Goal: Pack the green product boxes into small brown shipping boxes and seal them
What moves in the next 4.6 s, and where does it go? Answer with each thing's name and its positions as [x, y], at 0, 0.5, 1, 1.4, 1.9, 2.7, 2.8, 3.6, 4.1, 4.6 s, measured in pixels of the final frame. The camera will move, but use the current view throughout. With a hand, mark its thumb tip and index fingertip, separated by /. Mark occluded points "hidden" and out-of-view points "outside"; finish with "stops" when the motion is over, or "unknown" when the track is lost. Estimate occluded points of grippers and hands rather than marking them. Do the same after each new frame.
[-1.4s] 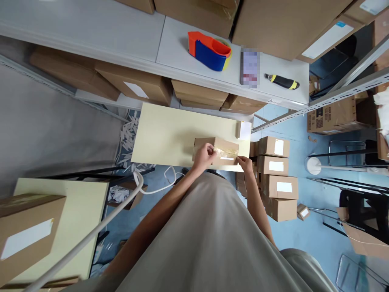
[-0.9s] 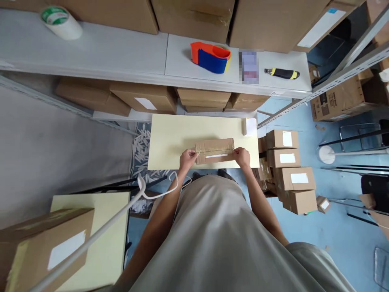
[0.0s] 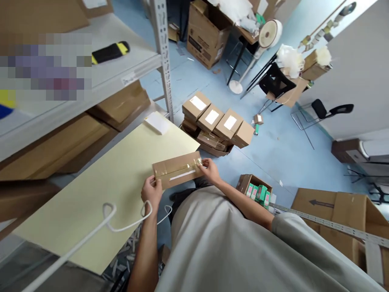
small taped brown shipping box: [177, 170] [236, 136] [242, 101] [214, 84] [210, 91] [207, 100] [207, 100] hidden hidden hidden
left hand: [158, 180]/[155, 177] [214, 132]/[217, 144] [226, 119]/[225, 124] [206, 107]/[203, 108] [206, 108]/[198, 107] [175, 156]/[173, 156] [167, 175]/[165, 172] outside outside [254, 273]/[251, 268]
right hand: [196, 164]/[200, 160] [244, 132]/[242, 138] [247, 106]/[247, 111] [223, 88]/[220, 89] [218, 96]/[219, 95] [175, 145]/[170, 144] [167, 158]/[162, 156] outside outside outside

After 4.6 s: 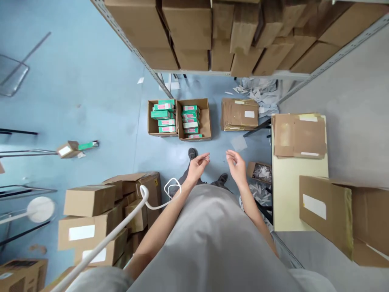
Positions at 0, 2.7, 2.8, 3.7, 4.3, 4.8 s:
green product box: [194, 136] [193, 127] [193, 130] [201, 177] [215, 273] outside
left hand: [209, 159]/[209, 154] [186, 125]/[183, 126] [184, 125]/[184, 127] unknown
right hand: [227, 155]/[226, 152] [198, 124]/[200, 125] [199, 128]/[201, 130] [198, 192]/[199, 195] outside outside

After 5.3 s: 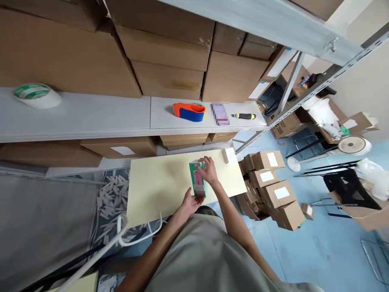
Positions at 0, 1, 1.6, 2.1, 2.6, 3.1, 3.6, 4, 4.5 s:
green product box: [198, 179] [191, 171] [195, 167] [194, 167] stops
left hand: [191, 187]/[201, 190] [188, 188]/[189, 186] [187, 181]/[191, 181] [188, 181]/[189, 182] [182, 179]/[192, 182] [189, 179]/[191, 180] [179, 182]/[189, 182] [187, 186]/[186, 183] [184, 182]/[187, 183]
right hand: [196, 166]/[197, 162] [190, 158]/[193, 156] [198, 154]/[198, 152] [196, 151]/[196, 152] [188, 153]/[188, 152] [191, 152]/[191, 151] [190, 154]/[189, 153] [193, 155]/[189, 154] [193, 155]/[194, 153]

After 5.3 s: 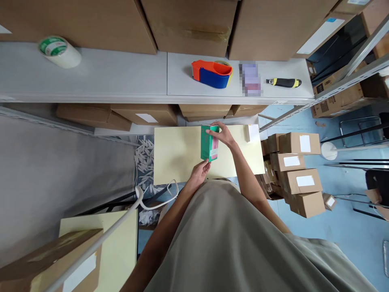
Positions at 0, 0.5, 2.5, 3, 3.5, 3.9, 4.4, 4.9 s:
green product box: [210, 143] [208, 145] [213, 146] [207, 157] [196, 158] [172, 148] [166, 147] [167, 145]
left hand: [209, 160]/[207, 160] [198, 157]/[202, 157] [209, 159]/[201, 153] [205, 139]/[196, 135] [186, 153]/[186, 155] [163, 160]/[165, 161] [162, 160]/[160, 161] [160, 200]/[161, 202]
right hand: [208, 131]/[211, 127] [212, 132]/[212, 129] [221, 126]/[218, 135] [214, 155]/[210, 169] [206, 150]/[204, 161] [174, 139]/[177, 138] [165, 141]/[171, 133] [169, 179]/[172, 169]

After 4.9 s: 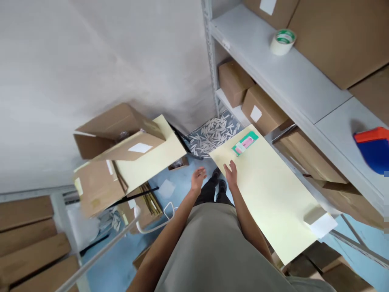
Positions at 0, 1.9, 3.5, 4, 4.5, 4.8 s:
folding brown cardboard shipping box: [99, 186] [55, 202] [269, 198] [278, 202] [281, 202] [277, 197]
left hand: [207, 168]/[203, 169] [81, 200]/[82, 204] [239, 174]/[236, 165] [256, 168]/[254, 166] [259, 182]/[256, 172] [260, 182]/[258, 166]
right hand: [224, 164]/[229, 159] [112, 192]/[126, 186] [282, 229]/[281, 225] [284, 224]/[282, 214] [300, 218]/[292, 209] [288, 209]/[288, 203]

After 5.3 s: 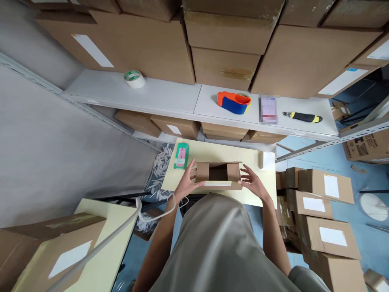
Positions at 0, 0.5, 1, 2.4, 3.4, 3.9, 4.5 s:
orange and blue tape dispenser: [234, 102] [234, 102] [234, 102] [234, 102] [229, 100] [228, 157] [222, 171]
left hand: [204, 182]/[196, 161] [200, 172]/[196, 168] [199, 168]/[206, 168] [201, 165]/[195, 161] [217, 128]/[220, 118] [219, 171]/[218, 169] [213, 168]/[213, 165]
right hand: [238, 181]/[242, 164] [236, 172]/[237, 170] [238, 168]/[231, 165] [234, 166]/[235, 164] [232, 110]/[230, 101] [223, 167]/[224, 164] [219, 180]/[219, 175]

